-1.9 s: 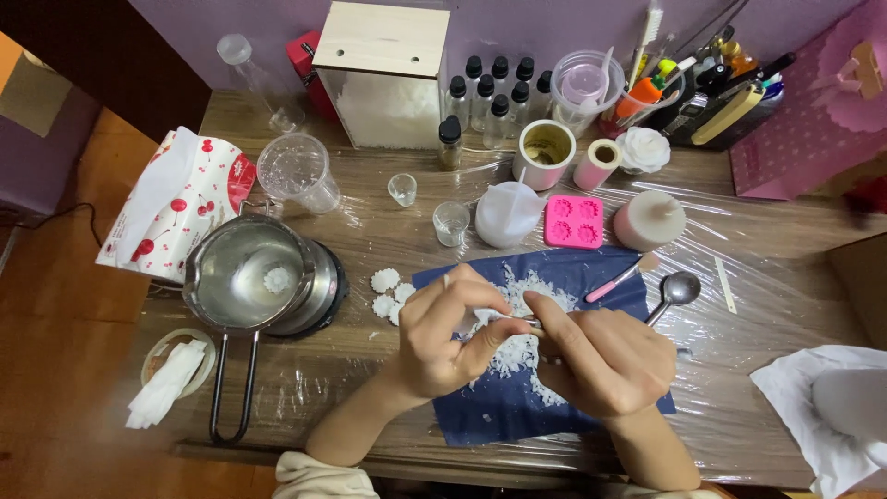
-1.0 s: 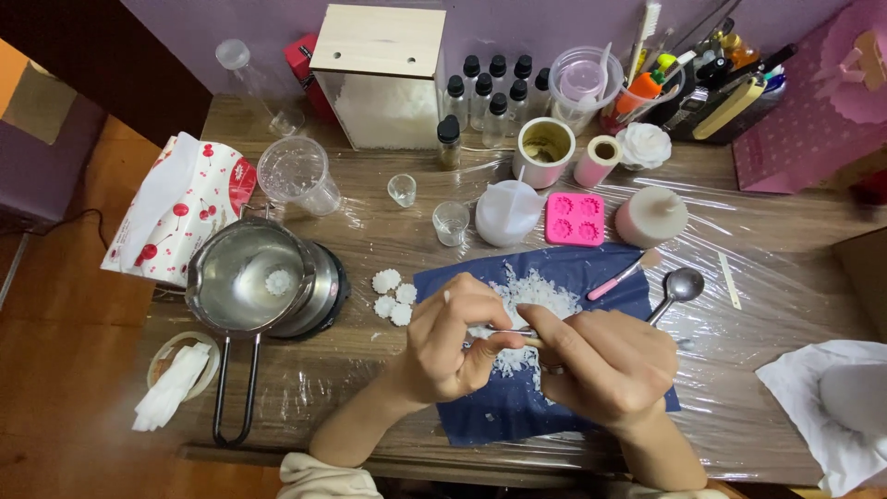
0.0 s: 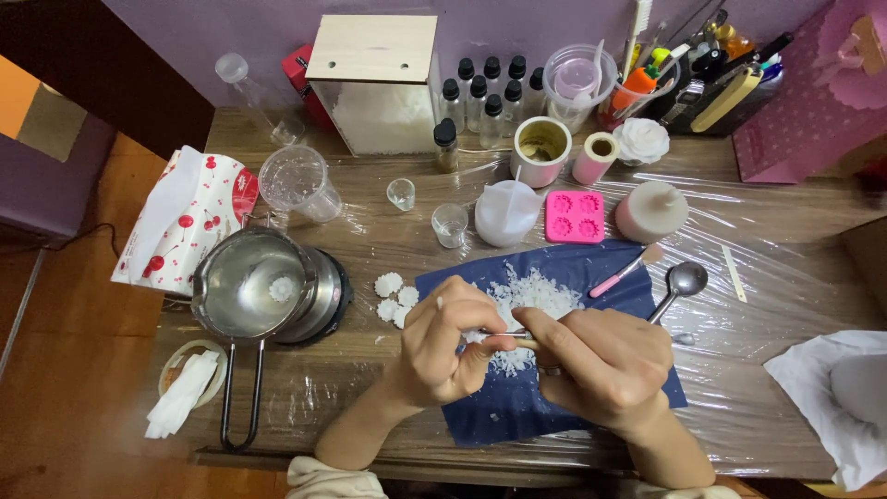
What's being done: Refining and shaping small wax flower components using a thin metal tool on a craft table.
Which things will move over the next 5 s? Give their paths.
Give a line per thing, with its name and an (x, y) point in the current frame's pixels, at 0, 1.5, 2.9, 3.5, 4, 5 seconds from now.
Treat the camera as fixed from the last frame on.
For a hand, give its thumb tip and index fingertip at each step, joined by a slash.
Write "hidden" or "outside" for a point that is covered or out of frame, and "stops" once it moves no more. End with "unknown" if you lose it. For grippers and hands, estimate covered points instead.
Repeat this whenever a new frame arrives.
translucent white wax piece: (474, 334) (463, 297) (460, 292) (472, 306) stops
thin metal sculpting tool: (524, 335) (528, 307) (521, 303) (522, 314) stops
left hand: (508, 341)/(499, 324) (510, 309)/(487, 276) (509, 298)/(493, 265) (508, 315)/(498, 286) (502, 310)/(496, 304) (514, 313)/(502, 299)
right hand: (566, 321)/(524, 314) (560, 304)/(528, 289) (537, 301)/(525, 305) (551, 301)/(527, 305) (557, 300)/(527, 300) (561, 304)/(532, 306)

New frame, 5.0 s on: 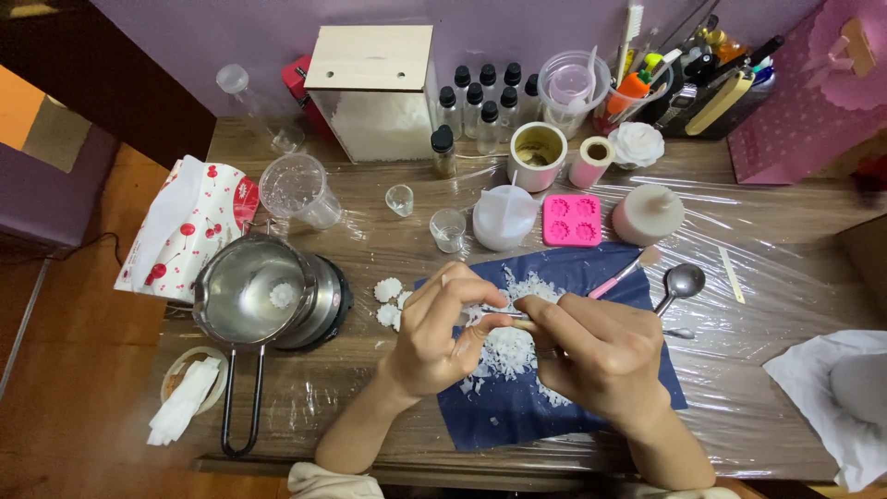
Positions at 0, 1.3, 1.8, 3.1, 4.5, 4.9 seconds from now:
translucent white wax piece: (473, 312) (455, 317) (469, 299) hidden (488, 303) (487, 311)
thin metal sculpting tool: (521, 315) (512, 308) (507, 318) (547, 310) (526, 320) (516, 330)
left hand: (507, 315)/(496, 302) (505, 303)/(501, 302) (506, 310)/(507, 252) (525, 308)/(514, 304) (518, 356)/(514, 274) (525, 347)/(515, 297)
right hand: (555, 306)/(526, 309) (528, 306)/(514, 306) (520, 314)/(505, 309) (548, 309)/(555, 294) (545, 322)/(536, 316) (541, 324)/(516, 316)

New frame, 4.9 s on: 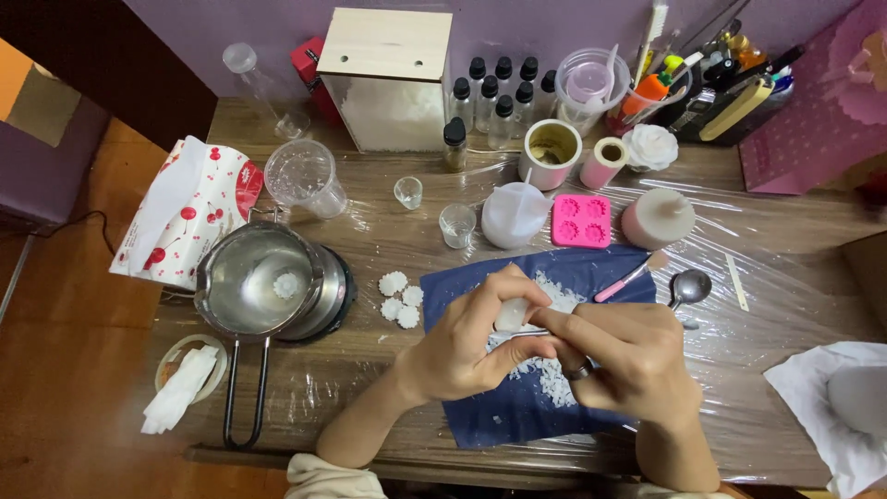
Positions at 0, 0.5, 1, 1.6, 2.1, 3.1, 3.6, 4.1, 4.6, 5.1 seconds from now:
translucent white wax piece: (510, 313) (503, 328) (494, 305) (496, 315) (495, 308) (491, 306) (491, 301) (487, 323) (487, 295) (491, 335)
thin metal sculpting tool: (536, 333) (538, 334) (536, 321) (533, 328) (533, 324) (532, 307) (530, 321) (534, 319) (531, 320) (537, 334)
left hand: (550, 352)/(540, 300) (547, 345)/(532, 316) (539, 319)/(534, 282) (540, 334)/(533, 295) (538, 326)/(525, 282) (536, 308)/(521, 302) (534, 319)/(524, 281) (535, 317)/(524, 312) (539, 319)/(522, 270) (542, 328)/(540, 325)
right hand: (563, 328)/(536, 319) (577, 317)/(549, 314) (548, 314)/(536, 319) (549, 322)/(531, 322) (545, 317)/(528, 317) (555, 300)/(535, 303) (542, 314)/(527, 317) (549, 307)/(533, 314) (552, 318)/(533, 312) (559, 314)/(529, 318)

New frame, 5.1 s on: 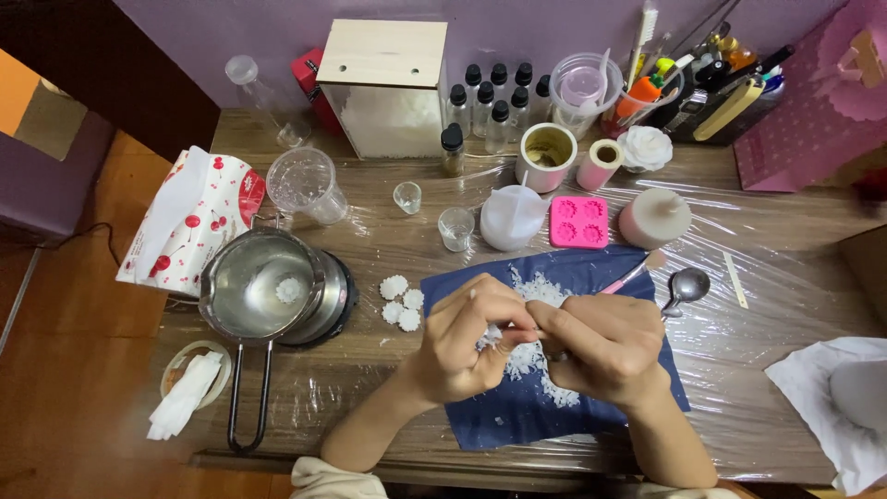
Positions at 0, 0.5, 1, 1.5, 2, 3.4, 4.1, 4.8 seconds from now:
translucent white wax piece: (489, 334) (465, 320) (492, 296) (492, 292) (493, 287) (507, 294) (499, 302) (498, 304)
thin metal sculpting tool: (535, 333) (542, 318) (580, 313) (573, 298) (575, 300) (558, 307) (540, 317) (537, 307)
left hand: (539, 326)/(537, 323) (527, 307)/(519, 315) (539, 328)/(525, 275) (520, 296)/(533, 282) (488, 289)/(507, 285) (493, 283)/(539, 283) (547, 330)/(535, 302) (547, 310)/(539, 303)
right hand: (555, 312)/(527, 318) (570, 309)/(553, 300) (601, 311)/(588, 286) (581, 298)/(582, 280) (585, 301)/(583, 277) (568, 309)/(561, 291) (560, 311)/(538, 297) (579, 290)/(553, 292)

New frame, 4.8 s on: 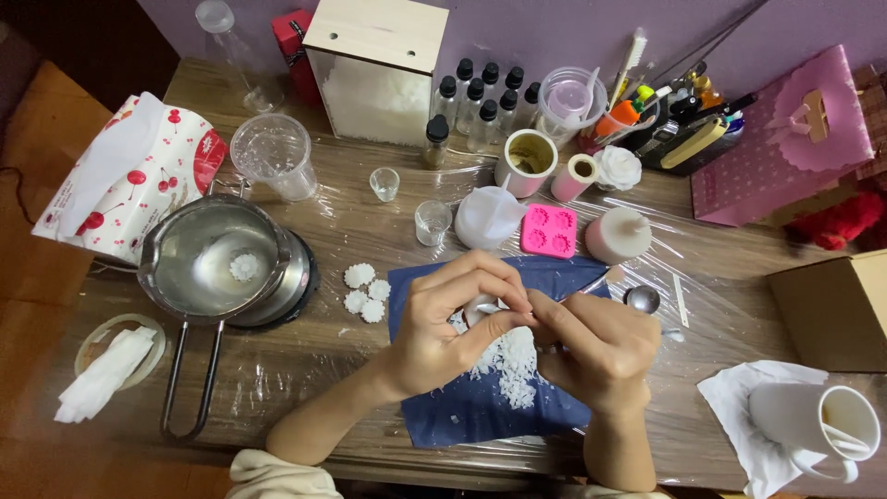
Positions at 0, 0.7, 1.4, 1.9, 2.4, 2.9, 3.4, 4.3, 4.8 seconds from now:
translucent white wax piece: (481, 308) (481, 319) (470, 308) (459, 296) (486, 302) (490, 307) (504, 306) (486, 283) (497, 317)
thin metal sculpting tool: (514, 313) (522, 320) (518, 310) (534, 301) (564, 313) (546, 323) (551, 323) (544, 324) (541, 345)
left hand: (530, 319)/(523, 310) (528, 323)/(534, 314) (521, 298)/(517, 307) (506, 282)/(513, 287) (497, 316)/(536, 289) (489, 329)/(537, 294) (519, 327)/(520, 298) (480, 296)/(511, 269) (496, 332)/(500, 297)
right hand: (558, 301)/(531, 300) (536, 315)/(530, 317) (535, 296)/(526, 303) (565, 291)/(542, 293) (574, 317)/(571, 290) (556, 327)/(556, 299) (560, 331)/(556, 304) (558, 325)/(541, 292) (535, 351)/(522, 300)

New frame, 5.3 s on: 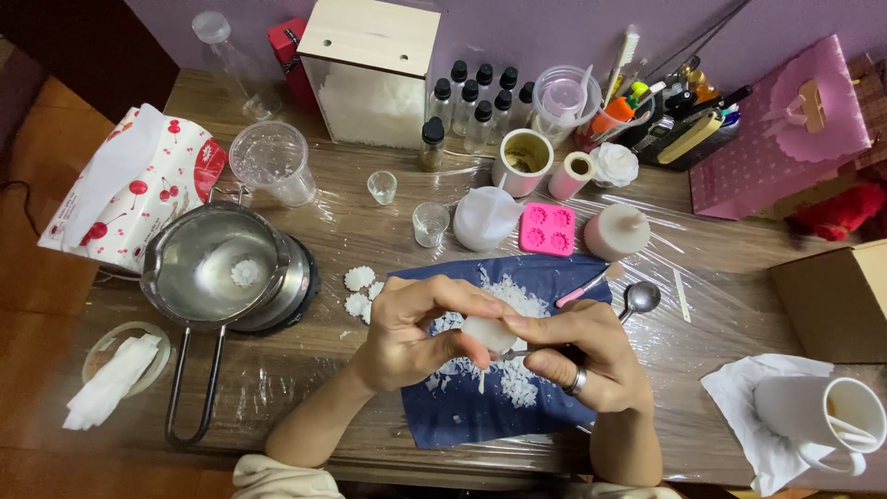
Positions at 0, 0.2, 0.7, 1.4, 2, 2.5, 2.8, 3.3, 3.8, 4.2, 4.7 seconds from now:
translucent white wax piece: (489, 334) (491, 339) (489, 343) (485, 312) (485, 326) (489, 325) (489, 328) (488, 334) (497, 361) (481, 273) (487, 289)
thin metal sculpting tool: (524, 352) (524, 355) (528, 350) (534, 339) (519, 347) (521, 346) (519, 347) (520, 349) (520, 336) (519, 326) (519, 314)
left hand: (477, 353)/(493, 313) (484, 367)/(492, 318) (484, 365)/(498, 321) (482, 335)/(477, 292) (478, 349)/(479, 306) (480, 343)/(480, 304) (478, 351)/(481, 310) (486, 360)/(481, 320) (492, 397)/(487, 349) (458, 264)/(463, 264) (471, 284)/(487, 261)
right hand: (530, 364)/(509, 325) (533, 364)/(514, 331) (542, 349)/(513, 330) (518, 345)/(501, 299) (522, 353)/(499, 302) (518, 352)/(502, 306) (519, 351)/(501, 312) (519, 350)/(501, 317) (549, 365)/(506, 346) (575, 327)/(538, 280) (532, 316)/(516, 274)

